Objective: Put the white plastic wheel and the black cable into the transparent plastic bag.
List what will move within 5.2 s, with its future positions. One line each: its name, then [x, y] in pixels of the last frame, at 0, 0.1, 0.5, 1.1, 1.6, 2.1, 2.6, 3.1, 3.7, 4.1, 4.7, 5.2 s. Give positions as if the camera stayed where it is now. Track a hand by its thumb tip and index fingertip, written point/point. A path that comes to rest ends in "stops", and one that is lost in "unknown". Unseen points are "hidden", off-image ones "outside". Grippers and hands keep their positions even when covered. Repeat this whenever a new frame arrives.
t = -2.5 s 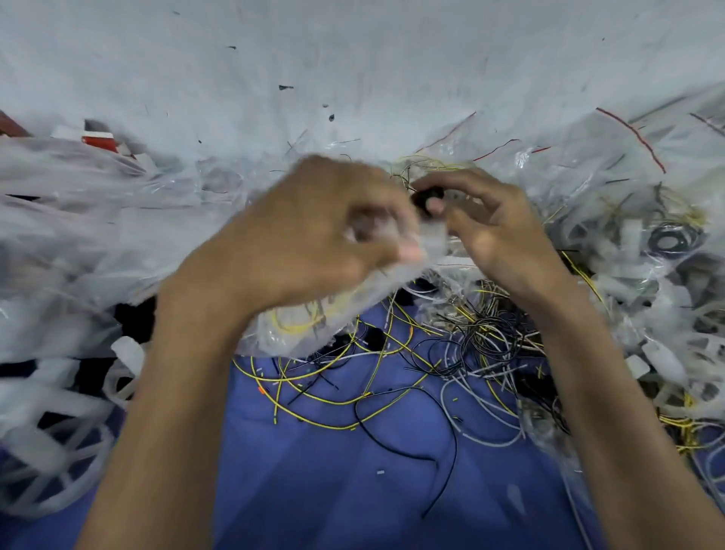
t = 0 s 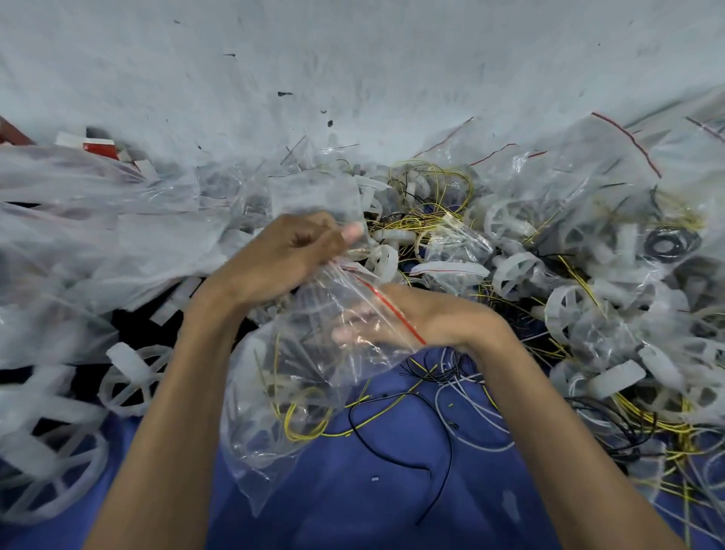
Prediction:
clear zip bag with wheel and yellow cable: [306, 374] [306, 375] [339, 379] [318, 326] [382, 286] [348, 291] [311, 355] [326, 360] [324, 360] [306, 369] [296, 353] [297, 350]
small black round part: hidden hidden hidden hidden hidden [362, 343] hidden hidden hidden [287, 380] hidden hidden
small clear packet of hardware: [455, 244] [455, 244] [455, 244] hidden hidden hidden [453, 245] [450, 250] [473, 240] [408, 259] [370, 286] [331, 314]
left hand: [358, 229]/[336, 271] [358, 227]/[344, 267] [367, 275]/[356, 296] [280, 165]/[307, 209] [393, 313]/[373, 208] [350, 270]/[330, 290] [296, 312]/[291, 320] [425, 229]/[422, 206] [380, 293]/[381, 311] [380, 254]/[380, 269] [344, 232]/[370, 224] [302, 212]/[279, 241]

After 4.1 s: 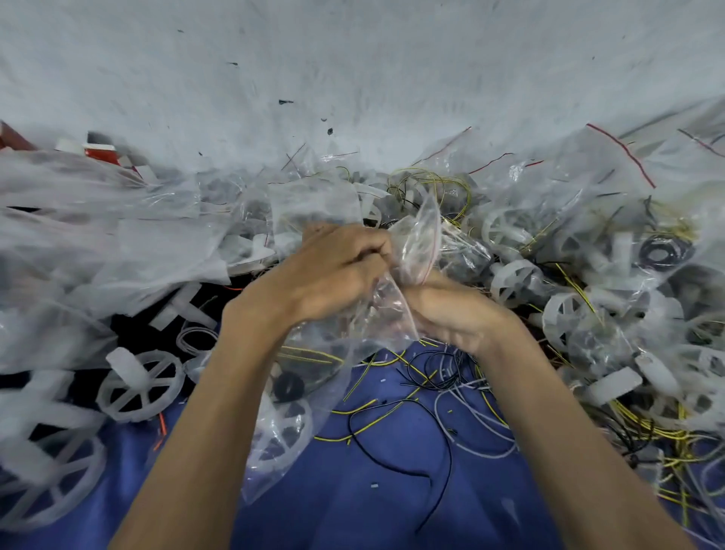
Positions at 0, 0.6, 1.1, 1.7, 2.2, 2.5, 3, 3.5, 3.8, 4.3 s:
clear zip bag with wheel and yellow cable: [308, 374] [298, 358] [298, 356] [322, 324] [348, 326] [357, 320] [366, 290] [361, 289] [360, 287] [368, 300]
small clear packet of hardware: [408, 266] [370, 293] [332, 320] [351, 313] [359, 309] [361, 305] [361, 277] [361, 280] [361, 287] [364, 296]
left hand: [380, 261]/[381, 276] [345, 239]/[372, 232] [304, 219]/[281, 248] [292, 169]/[291, 184] [312, 174]/[324, 199] [285, 172]/[284, 215] [302, 192]/[307, 208] [306, 189]/[310, 196] [315, 191]/[318, 189] [346, 205]/[348, 203]
right hand: [363, 300]/[353, 291] [354, 320]/[365, 329] [335, 302]/[399, 317] [410, 223]/[411, 223] [417, 242]/[412, 251] [450, 221]/[449, 223] [452, 210]/[448, 221] [448, 208]/[441, 218] [442, 210]/[440, 212] [414, 226]/[412, 214]

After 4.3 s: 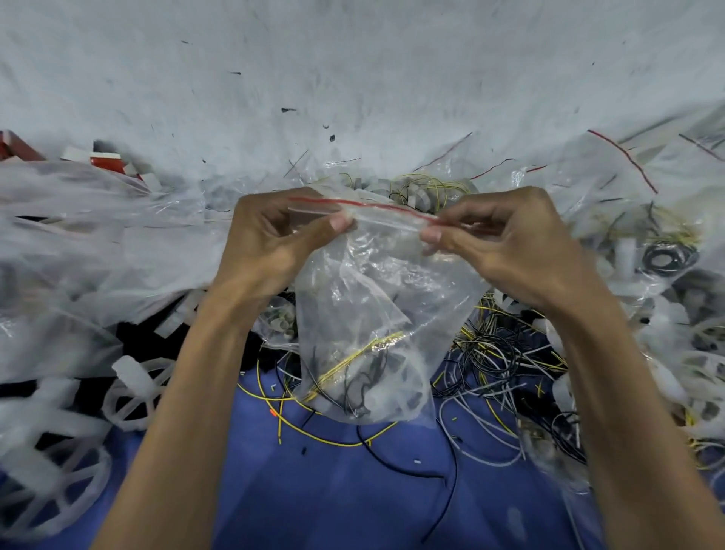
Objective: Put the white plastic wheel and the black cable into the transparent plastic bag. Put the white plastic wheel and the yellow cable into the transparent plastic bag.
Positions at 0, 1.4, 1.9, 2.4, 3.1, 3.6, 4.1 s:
clear zip bag with wheel and yellow cable: [374, 312] [356, 298] [465, 234] [527, 198] [532, 219] stops
small clear packet of hardware: [368, 304] [353, 292] hidden hidden hidden hidden hidden
clear zip bag with red seal: hidden hidden hidden [231, 249] [218, 219] [305, 356] [312, 345]
left hand: [350, 214]/[351, 212] [326, 186]/[328, 187] [308, 226]/[301, 222] [225, 277]/[211, 272] [189, 217]/[195, 220] [368, 315]/[316, 334] [346, 305]/[335, 323]
right hand: [417, 235]/[416, 222] [373, 271]/[378, 228] unknown

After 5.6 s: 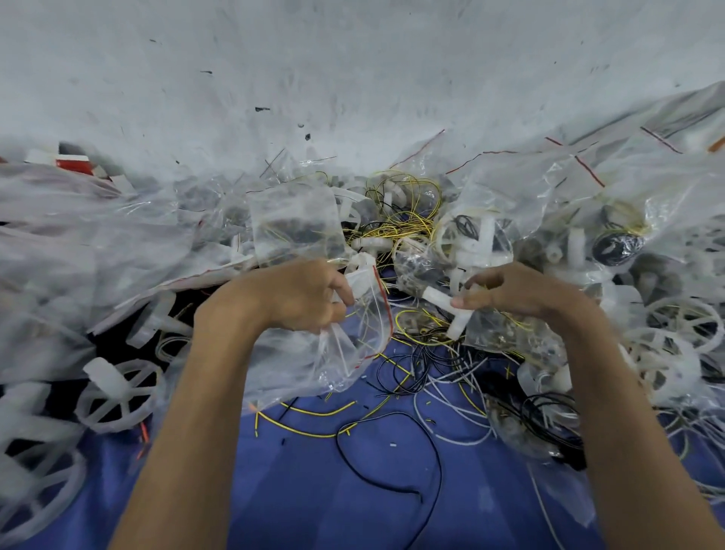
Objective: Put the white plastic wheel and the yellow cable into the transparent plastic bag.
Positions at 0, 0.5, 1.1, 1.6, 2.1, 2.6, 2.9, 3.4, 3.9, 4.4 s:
clear zip bag with red seal: [306, 352] [309, 356] [307, 334] [304, 340] [296, 343] [266, 335] [271, 314] [286, 318] [310, 331] [313, 336]
white plastic spoked wheel: [451, 306] [446, 299] [398, 234] [376, 280] [329, 306] [270, 338] [248, 349] [260, 350] [316, 357] [322, 358]
white plastic spoked wheel: [360, 270] [360, 270] [360, 270] [360, 270] [360, 270] [360, 270] [357, 273] [419, 227] [401, 225] [365, 285]
left hand: [341, 306]/[360, 305] [369, 319]/[348, 323] [359, 284]/[366, 263] [360, 293]/[380, 237] [369, 291]/[388, 243] [335, 283]/[335, 251] [286, 259]/[313, 226] [305, 264]/[328, 224] [352, 257]/[385, 222] [356, 253]/[395, 218]
right hand: [446, 304]/[460, 294] [435, 328]/[462, 295] [396, 260]/[381, 215] [392, 285]/[381, 299] [359, 299]/[364, 320] [300, 334]/[272, 340] [351, 269]/[368, 285] [438, 207]/[426, 205] [427, 192]/[377, 206] [353, 254]/[366, 316]

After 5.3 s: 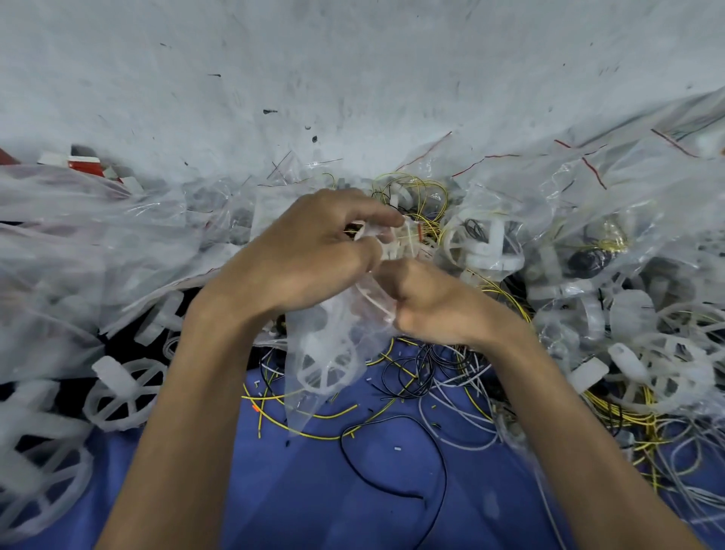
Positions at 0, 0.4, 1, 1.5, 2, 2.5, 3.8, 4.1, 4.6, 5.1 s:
clear zip bag with red seal: [334, 335] [324, 309] [297, 356] [298, 357] [305, 361] [315, 375] [300, 356] [301, 359] [311, 361] [334, 341]
white plastic spoked wheel: [325, 365] [317, 372] [277, 409] [279, 408] [283, 414] hidden [279, 411] [282, 414] [294, 407] [318, 404]
white plastic spoked wheel: [338, 323] [326, 324] [291, 364] [290, 363] [292, 367] hidden [290, 361] [292, 362] [310, 359] [333, 358]
coiled black cable: [439, 365] [439, 365] [439, 365] [428, 314] [471, 217] [459, 223] [429, 232] [396, 237] [378, 258] [359, 279]
left hand: [373, 252]/[419, 224] [301, 199]/[341, 183] [312, 247]/[348, 223] [327, 255]/[366, 252] [344, 255]/[362, 236] [442, 257]/[434, 266] [398, 237]/[373, 203] [346, 256]/[352, 214] [352, 245]/[393, 239] [342, 228]/[389, 211]
right hand: [366, 302]/[376, 310] [345, 261]/[335, 278] [417, 328]/[401, 307] [407, 300]/[408, 298] [472, 208]/[488, 203] [454, 196]/[456, 179] [411, 226]/[409, 208] [402, 238]/[399, 216] [349, 321]/[351, 332] [346, 279]/[365, 293]

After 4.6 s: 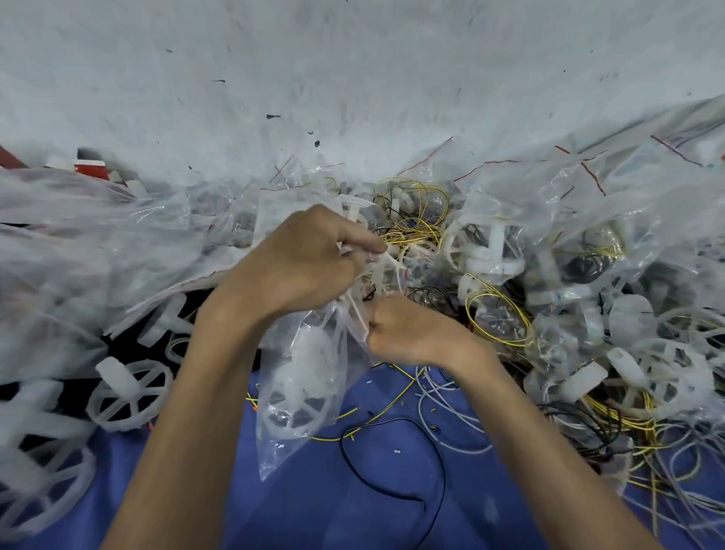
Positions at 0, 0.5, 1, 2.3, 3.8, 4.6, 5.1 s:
clear zip bag with red seal: [312, 363] [335, 343] [338, 318] [368, 277] [277, 404] [274, 417] [249, 420]
white plastic spoked wheel: [294, 408] [318, 405] [323, 397] [357, 351] [236, 433] [231, 447] [212, 456]
white plastic spoked wheel: [310, 361] [333, 360] [333, 352] [357, 320] [259, 413] [246, 424] [232, 435]
coiled black cable: [379, 261] [358, 281] [336, 301] [391, 279] [286, 389] [276, 403] [259, 414]
left hand: [353, 248]/[393, 243] [343, 231]/[389, 215] [304, 207]/[332, 190] [320, 273]/[321, 275] [310, 317]/[300, 314] [352, 326]/[357, 337] [294, 337]/[281, 343]
right hand: [350, 324]/[352, 335] [347, 281]/[366, 295] [378, 239]/[386, 272] [423, 239]/[388, 247] [360, 335]/[356, 335] [337, 333]/[323, 338] [330, 300]/[311, 306]

